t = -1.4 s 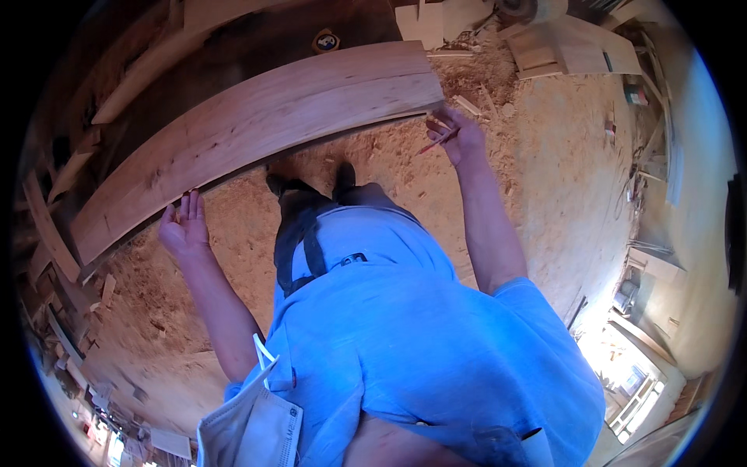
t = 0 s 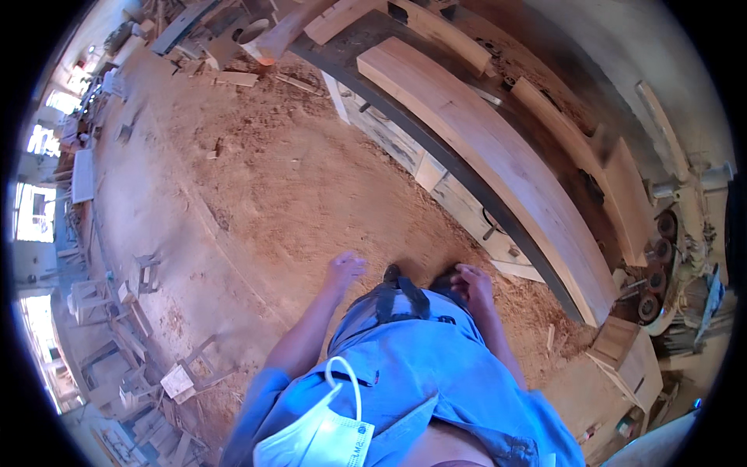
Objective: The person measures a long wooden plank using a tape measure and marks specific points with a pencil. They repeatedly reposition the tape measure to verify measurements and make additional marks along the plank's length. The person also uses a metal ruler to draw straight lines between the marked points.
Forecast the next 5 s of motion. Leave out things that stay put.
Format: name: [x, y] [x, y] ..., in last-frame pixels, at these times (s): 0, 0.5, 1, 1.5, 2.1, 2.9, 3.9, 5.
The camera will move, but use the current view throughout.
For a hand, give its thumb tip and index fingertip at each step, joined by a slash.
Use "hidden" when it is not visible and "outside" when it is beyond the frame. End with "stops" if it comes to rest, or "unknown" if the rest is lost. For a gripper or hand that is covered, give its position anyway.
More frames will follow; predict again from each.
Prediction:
long knotty wooden plank: [484, 163] [484, 163] [484, 163] [495, 193] [487, 198] [508, 202] [507, 227] [485, 235]
red pencil: [458, 278] [480, 160] [434, 108] [455, 100] [454, 103] hidden [588, 320] [600, 345]
left hand: [356, 259]/[353, 252] [360, 249]/[358, 244] [323, 111]/[322, 111] [374, 45]/[383, 53] [382, 45]/[383, 48] [487, 157]/[504, 147] [493, 194]/[469, 183] [516, 224]/[503, 215]
right hand: [466, 268]/[461, 268] [478, 173]/[478, 168] [444, 121]/[447, 116] [452, 114]/[455, 113] [452, 119]/[458, 119] [539, 248]/[530, 244] [591, 311]/[583, 305] [596, 329]/[592, 322]

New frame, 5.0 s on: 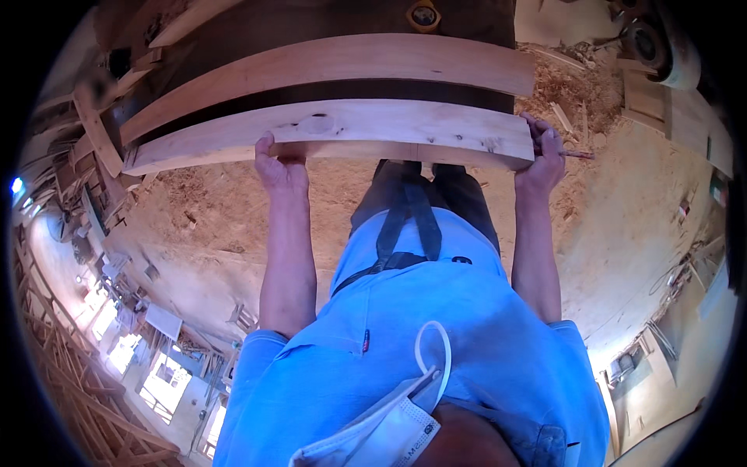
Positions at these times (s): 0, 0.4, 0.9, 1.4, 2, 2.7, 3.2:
long knotty wooden plank: [309, 128] [327, 131] [324, 144] [298, 105] [259, 104] [263, 106] [317, 105]
red pencil: [571, 153] [569, 161] [570, 158] [573, 142] [562, 93] hidden hidden
left hand: [265, 138]/[266, 130] [268, 143]/[271, 132] [264, 142]/[273, 130] [281, 120]/[283, 117] [286, 78]/[259, 68] [285, 78]/[270, 59] [273, 86]/[264, 68]
right hand: [545, 129]/[531, 119] [550, 137]/[536, 128] [553, 137]/[537, 131] [557, 122]/[545, 113] [541, 81]/[533, 76] [398, 22]/[388, 2] unknown

